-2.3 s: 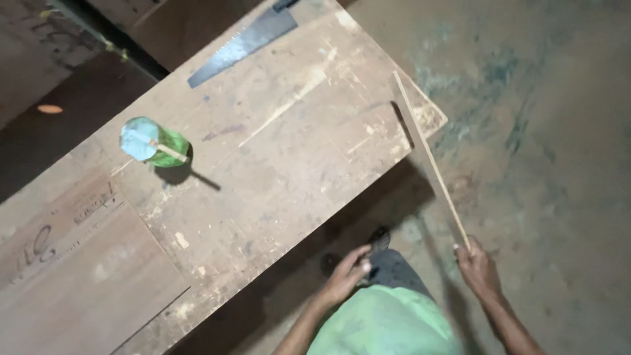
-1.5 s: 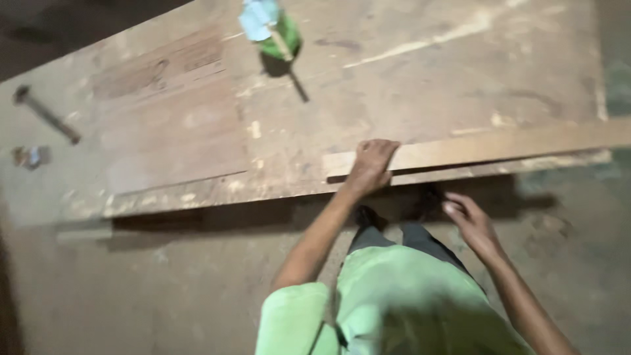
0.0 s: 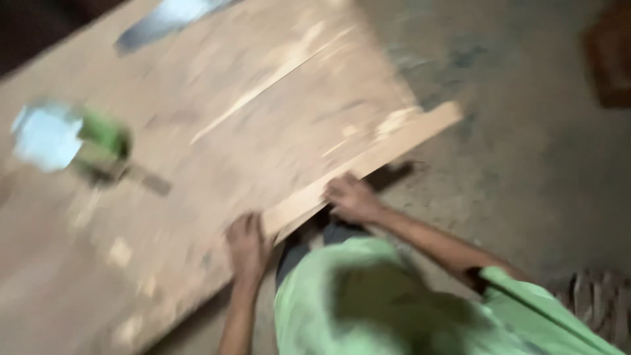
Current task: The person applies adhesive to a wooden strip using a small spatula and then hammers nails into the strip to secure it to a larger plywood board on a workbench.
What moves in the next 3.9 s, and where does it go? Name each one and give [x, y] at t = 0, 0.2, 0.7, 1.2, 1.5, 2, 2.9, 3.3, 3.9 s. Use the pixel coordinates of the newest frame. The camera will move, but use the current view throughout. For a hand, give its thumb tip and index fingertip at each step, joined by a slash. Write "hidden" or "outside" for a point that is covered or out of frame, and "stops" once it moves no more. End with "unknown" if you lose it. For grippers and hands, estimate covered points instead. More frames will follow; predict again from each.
long thin wooden strip: [350, 174] [349, 177] [354, 158] [258, 213] [240, 233] [241, 230] [248, 222] [229, 236] [164, 274]
small wooden glue spatula: [91, 155] [91, 155] [91, 155] [91, 155] [51, 121] [24, 106] [46, 80] [53, 92] [55, 119]
left hand: [274, 235]/[257, 214] [273, 242]/[257, 217] [280, 236]/[257, 210] [199, 294]/[175, 270] [190, 306]/[165, 285] [190, 303]/[165, 281] [197, 301]/[172, 276] [179, 309]/[153, 283] [117, 347]/[85, 323]
right hand: [335, 212]/[325, 195] [334, 211]/[322, 191] [327, 177]/[321, 170] [142, 125]/[131, 98] [137, 101]/[131, 95] [102, 87]/[105, 85] [127, 51]/[118, 53] [138, 71]/[136, 66] [139, 100]/[150, 91]

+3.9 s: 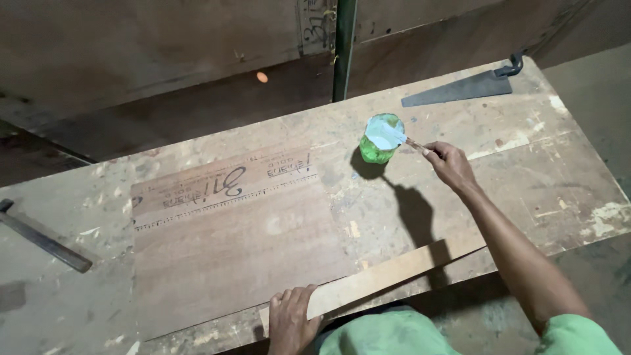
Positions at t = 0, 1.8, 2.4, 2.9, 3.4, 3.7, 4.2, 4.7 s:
long thin wooden strip: [385, 275] [237, 278] [244, 287] [253, 282] [244, 280] [247, 275] [259, 275] [255, 274]
small wooden glue spatula: [412, 144] hidden [351, 261] [298, 285] [260, 290] [256, 297] [238, 297] [237, 295]
left hand: [319, 318]/[313, 284] outside/[124, 325] [158, 333]/[158, 299] [148, 335]/[140, 302] [145, 327]/[146, 299] [141, 334]/[143, 302] [153, 327]/[154, 295] [151, 331]/[152, 297]
right hand: [426, 151]/[428, 148] [349, 191]/[359, 182] [372, 284]/[373, 277] [328, 303]/[333, 293] [293, 313]/[290, 299] [279, 316]/[282, 302] [273, 312]/[274, 297] [272, 307]/[272, 294]

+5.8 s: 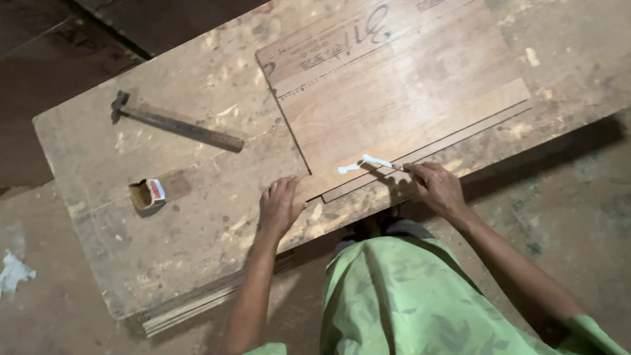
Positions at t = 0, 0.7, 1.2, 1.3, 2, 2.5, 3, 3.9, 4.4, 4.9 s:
long thin wooden strip: [402, 145] [392, 148] [391, 152] [390, 153] [383, 158] [367, 162] [382, 151] [375, 155] stops
small wooden glue spatula: [389, 165] [445, 143] [473, 136] [480, 136] [514, 119] [529, 114] [543, 113] [535, 102] [530, 111] [525, 115]
left hand: [304, 207]/[296, 177] [304, 203]/[299, 173] [302, 204]/[296, 174] [302, 203]/[296, 174] [297, 204]/[292, 175] [288, 210]/[283, 179] [309, 167]/[308, 144] [299, 207]/[292, 172] [306, 202]/[297, 164] [303, 203]/[296, 167]
right hand: [411, 181]/[406, 166] [463, 158]/[463, 147] [493, 153]/[492, 140] [499, 151]/[499, 138] [526, 139]/[530, 124] [538, 131]/[544, 121] [553, 133]/[559, 122] [538, 126]/[544, 115] [540, 134]/[547, 121] [533, 139]/[539, 124]

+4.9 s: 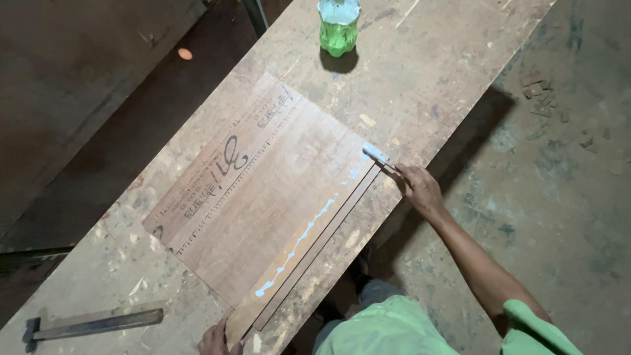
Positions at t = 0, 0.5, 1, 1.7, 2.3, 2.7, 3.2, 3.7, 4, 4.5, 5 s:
long thin wooden strip: [298, 248] [297, 246] [300, 246] [298, 243] [306, 241] [304, 241] [302, 233] [302, 232] [303, 228] [302, 235] [303, 234]
small wooden glue spatula: [385, 163] [382, 164] [388, 158] [393, 164] [379, 173] [375, 173] [364, 184] [370, 175] [323, 237] [360, 197] [360, 206]
right hand: [402, 178]/[399, 165] [397, 179]/[394, 168] [401, 176]/[397, 166] [412, 182]/[406, 169] [394, 190]/[389, 177] [390, 189]/[385, 177] [379, 201]/[376, 189] [381, 193]/[378, 184] [350, 253]/[336, 239] [377, 218]/[372, 208] [383, 225]/[371, 211]

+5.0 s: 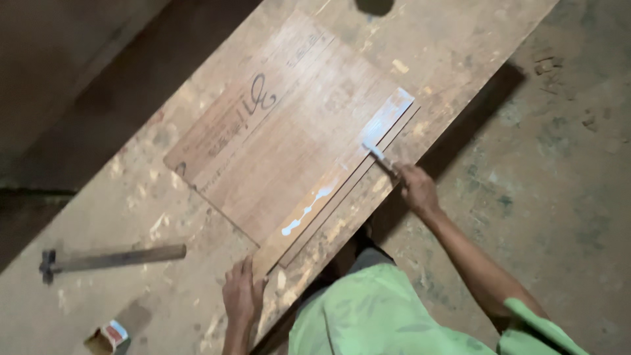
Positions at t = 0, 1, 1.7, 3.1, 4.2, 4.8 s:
long thin wooden strip: [322, 186] [325, 181] [324, 181] [327, 173] stops
small wooden glue spatula: [383, 160] [337, 197] [342, 183] [329, 215] [300, 243] [313, 231]
left hand: [267, 280]/[251, 254] [270, 278]/[253, 255] [267, 279]/[250, 255] [274, 268]/[257, 245] [279, 269]/[260, 244] [279, 267]/[260, 245]
right hand: [405, 180]/[394, 165] [358, 213]/[350, 212] [357, 202]/[350, 188] [356, 240]/[341, 223] [322, 260]/[313, 248] [335, 250]/[327, 236]

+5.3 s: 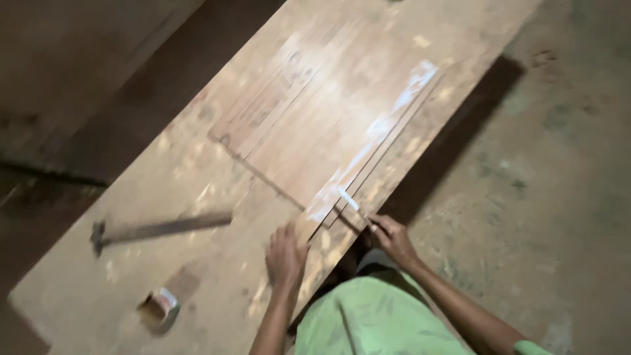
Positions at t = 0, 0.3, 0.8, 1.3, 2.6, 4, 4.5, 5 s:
long thin wooden strip: [357, 155] [359, 162] [357, 166] [354, 172] [362, 162] hidden hidden hidden
small wooden glue spatula: [357, 208] [367, 203] [429, 124] [440, 105] [388, 164] outside outside outside
left hand: [308, 245]/[291, 223] [308, 246]/[292, 222] [301, 256]/[285, 231] [300, 263]/[284, 241] [310, 252]/[292, 228] unknown
right hand: [374, 227]/[370, 216] [384, 222]/[379, 210] [440, 144]/[439, 134] [452, 122]/[453, 112] [408, 177]/[406, 168] outside outside outside

